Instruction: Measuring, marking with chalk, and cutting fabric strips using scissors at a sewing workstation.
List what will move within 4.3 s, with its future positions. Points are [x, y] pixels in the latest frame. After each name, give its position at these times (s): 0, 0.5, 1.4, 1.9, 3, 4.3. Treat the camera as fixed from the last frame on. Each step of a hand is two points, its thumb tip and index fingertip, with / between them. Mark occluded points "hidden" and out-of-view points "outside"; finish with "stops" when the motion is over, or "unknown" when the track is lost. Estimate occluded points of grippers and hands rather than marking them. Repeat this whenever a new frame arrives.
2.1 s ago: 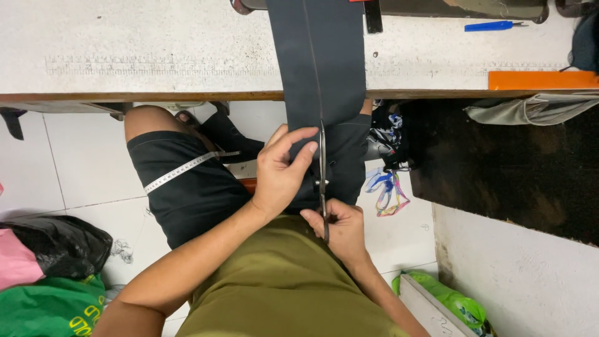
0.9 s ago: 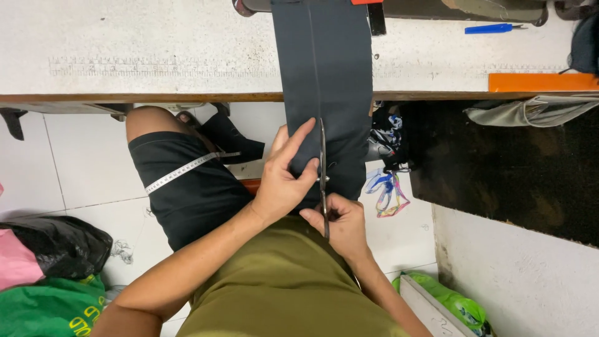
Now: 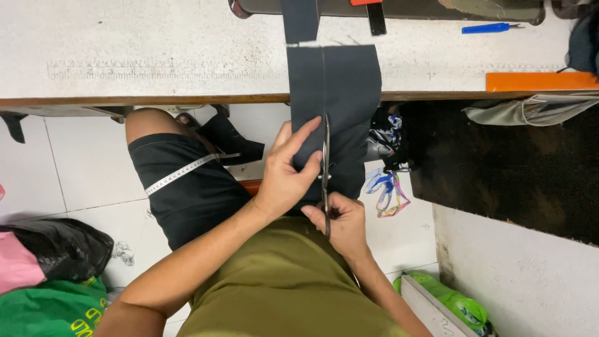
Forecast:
metal tailor's scissors: [326, 176] [326, 175] [328, 172] [331, 166] [333, 159] [487, 162]
dark grey fabric strip: [332, 117] [334, 126] [336, 134] [334, 137] [333, 135] [300, 125]
dark grey tapered fabric strip: [300, 21] [309, 28] [316, 37] [318, 38] [316, 21] [316, 21]
left hand: [317, 151]/[318, 119] [320, 150]/[321, 116] [321, 150]/[322, 116] [322, 154]/[323, 119] [324, 144]/[333, 127] [300, 156]/[308, 130]
right hand: [305, 207]/[318, 218] [305, 206]/[318, 215] [306, 202]/[320, 212] [308, 194]/[320, 206] [311, 189]/[321, 203] [425, 160]/[432, 169]

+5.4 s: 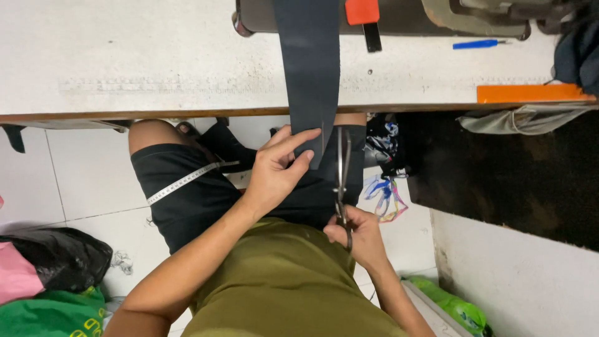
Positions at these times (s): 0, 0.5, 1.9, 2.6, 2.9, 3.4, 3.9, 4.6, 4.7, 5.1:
metal tailor's scissors: [341, 190] [326, 184] [322, 175] [321, 181] [323, 177] stops
dark grey tapered fabric strip: [311, 75] [316, 88] [309, 80] [313, 87] [314, 91] [312, 90] [312, 90] [307, 90] stops
left hand: [310, 154]/[315, 133] [314, 162]/[315, 134] [311, 149]/[309, 119] [311, 141]/[314, 119] [312, 152]/[313, 123] [311, 158]/[310, 123] [313, 150]/[312, 119] [307, 155]/[303, 122] stops
right hand: [322, 231]/[329, 230] [305, 224]/[318, 220] [305, 205]/[319, 222] [305, 211]/[317, 225] [302, 209]/[317, 221] stops

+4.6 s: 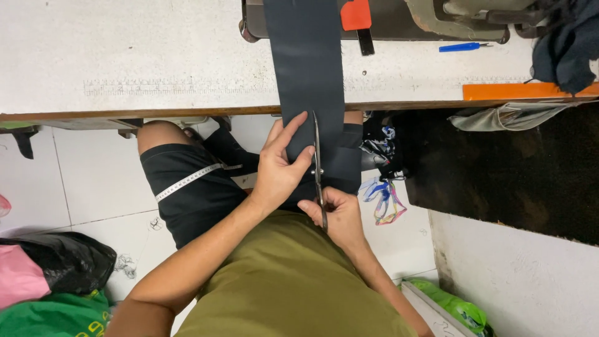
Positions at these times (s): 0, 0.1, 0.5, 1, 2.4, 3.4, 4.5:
left hand: [309, 149]/[305, 118] [307, 145]/[304, 116] [309, 148]/[307, 117] [309, 151]/[305, 120] [306, 136]/[306, 113] [305, 135]/[308, 115] [300, 134]/[299, 109]

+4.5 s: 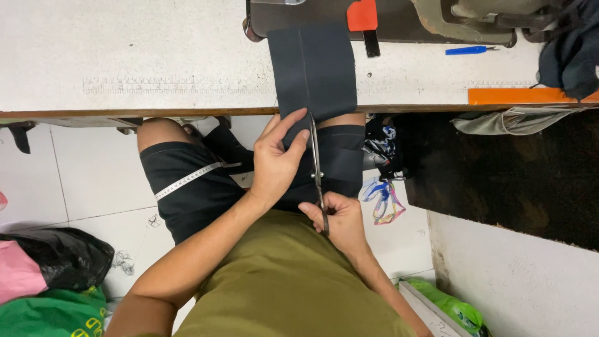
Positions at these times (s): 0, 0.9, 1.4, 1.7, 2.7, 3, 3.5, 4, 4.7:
metal tailor's scissors: [317, 175] [317, 160] [315, 146] [314, 139] [315, 126] [315, 121] [314, 109] [312, 100] [313, 41]
dark grey tapered fabric strip: [314, 89] [312, 98] [315, 93] [317, 91] [319, 90] [320, 89] [320, 87] [320, 83] [341, 42]
left hand: [304, 136]/[303, 111] [303, 148]/[297, 110] [302, 151]/[298, 116] [304, 151]/[301, 117] [308, 147]/[306, 117] [307, 148]/[305, 120] [304, 147]/[305, 119] [305, 141]/[305, 116] [90, 223]/[56, 211]
right hand: [302, 205]/[317, 218] [302, 193]/[317, 209] [299, 178]/[315, 198] [296, 168]/[313, 191] [298, 153]/[313, 181] [299, 145]/[313, 175] [300, 130]/[313, 162] [299, 118]/[312, 149] [295, 59]/[315, 90]

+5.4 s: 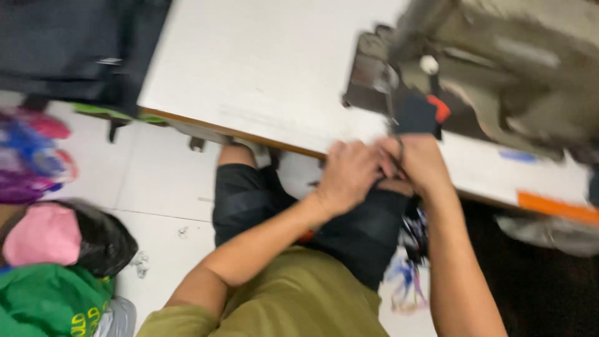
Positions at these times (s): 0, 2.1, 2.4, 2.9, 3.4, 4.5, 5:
metal tailor's scissors: [393, 124] [364, 149] [378, 140] [368, 166] [348, 185] [344, 225] [345, 224]
dark grey tapered fabric strip: [412, 122] [365, 16] [344, 5] [326, 52] hidden [339, 141] [341, 143]
left hand: [381, 170]/[375, 162] outside [354, 45]/[341, 14] outside unknown
right hand: [379, 141]/[388, 168] [349, 170]/[360, 174] [357, 169]/[376, 187] [375, 183]/[378, 204] [351, 203]/[353, 227] [327, 260]/[333, 259] [327, 257]/[336, 259]

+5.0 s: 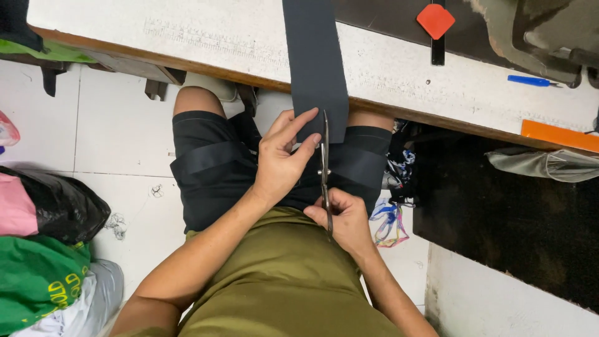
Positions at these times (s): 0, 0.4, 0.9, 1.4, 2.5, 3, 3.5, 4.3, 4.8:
dark grey tapered fabric strip: [315, 70] [315, 71] [316, 75] [315, 73] [308, 71] [307, 66] [306, 61] stops
left hand: [316, 136]/[314, 108] [313, 136]/[311, 109] [316, 144]/[310, 112] [316, 146]/[312, 114] [312, 139]/[309, 110] [310, 130]/[307, 101] [307, 122]/[305, 96] [311, 126]/[310, 98] [310, 120]/[309, 95]
right hand: [305, 209]/[315, 211] [307, 207]/[318, 220] [303, 201]/[316, 211] [302, 200]/[315, 211] [300, 199]/[312, 212] stops

